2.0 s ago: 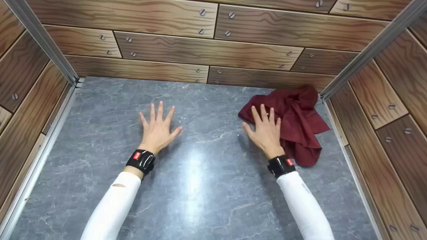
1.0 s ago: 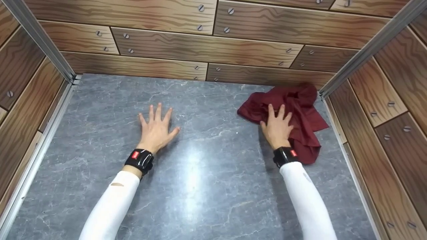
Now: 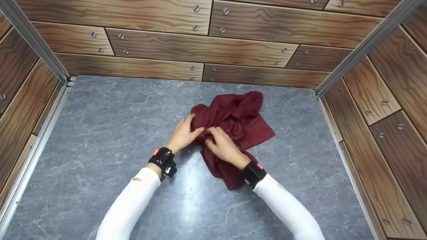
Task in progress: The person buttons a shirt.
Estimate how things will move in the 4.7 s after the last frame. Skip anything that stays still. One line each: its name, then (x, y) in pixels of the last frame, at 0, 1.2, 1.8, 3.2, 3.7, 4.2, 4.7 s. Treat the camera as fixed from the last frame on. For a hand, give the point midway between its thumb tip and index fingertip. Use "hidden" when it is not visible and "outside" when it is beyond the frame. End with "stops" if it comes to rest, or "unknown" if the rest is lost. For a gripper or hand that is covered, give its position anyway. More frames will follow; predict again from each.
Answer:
dark red short-sleeved shirt: (232, 131) (218, 142) (213, 144) (207, 150) (205, 140) (205, 149) (203, 156)
left hand: (204, 124) (190, 124) (210, 126) (187, 114) (177, 101) (188, 117) (176, 118)
right hand: (214, 137) (244, 120) (233, 138) (229, 138) (257, 112) (245, 118) (248, 127)

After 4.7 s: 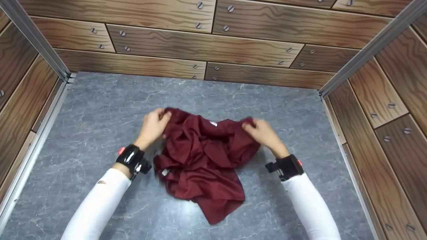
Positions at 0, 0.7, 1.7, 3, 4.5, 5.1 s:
dark red short-sleeved shirt: (204, 158) (203, 141) (204, 137) (213, 137) (221, 142) (220, 143)
left hand: (177, 117) (165, 118) (157, 116) (233, 155) (197, 112) (201, 131)
right hand: (251, 128) (256, 124) (267, 126) (230, 132) (253, 130) (250, 133)

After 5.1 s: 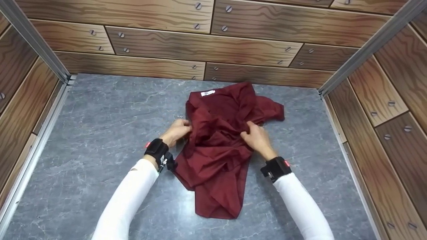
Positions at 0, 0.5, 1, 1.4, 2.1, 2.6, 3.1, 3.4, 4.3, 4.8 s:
dark red short-sleeved shirt: (220, 143) (220, 142) (212, 142) (210, 143) (208, 138) (208, 137) (211, 132) stops
left hand: (201, 131) (198, 129) (156, 101) (149, 119) (138, 97) (184, 136) (179, 132) (175, 124) (200, 143) (199, 142)
right hand: (249, 133) (250, 133) (244, 127) (275, 117) (287, 105) (252, 143) (261, 127) (262, 125) (246, 125) (233, 137)

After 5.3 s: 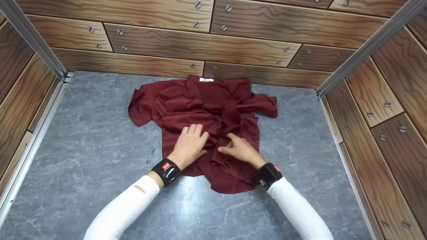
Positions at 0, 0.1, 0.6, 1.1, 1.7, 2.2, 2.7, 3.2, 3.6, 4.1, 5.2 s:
dark red short-sleeved shirt: (211, 129) (211, 129) (212, 128) (209, 130) (209, 132) (208, 132) (206, 142) (205, 147) stops
left hand: (212, 145) (212, 145) (220, 141) (214, 167) (172, 134) (174, 142) (168, 137) (186, 145) (179, 130) (163, 115) (206, 126)
right hand: (228, 146) (228, 147) (247, 125) (228, 143) (259, 138) (256, 139) unknown

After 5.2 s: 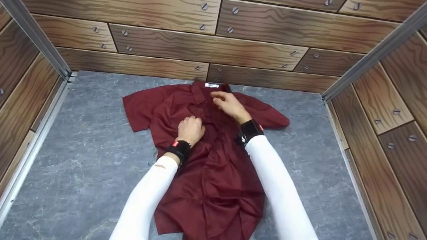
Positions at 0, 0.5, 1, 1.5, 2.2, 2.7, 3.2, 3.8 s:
left hand: (209, 129) (214, 130) (192, 146) (182, 135) (161, 123) (161, 125) unknown

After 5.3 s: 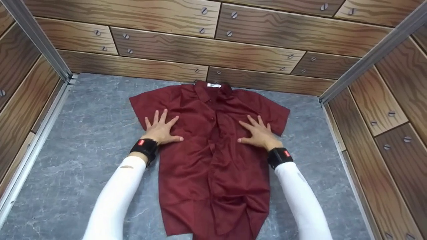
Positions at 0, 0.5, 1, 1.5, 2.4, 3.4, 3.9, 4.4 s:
dark red short-sleeved shirt: (213, 151) (214, 152) (214, 147) (213, 148) (212, 136) (213, 132) (211, 127) (210, 124)
left hand: (188, 131) (168, 145) (172, 145) (172, 146) (160, 147) (172, 115) (175, 131) (169, 118)

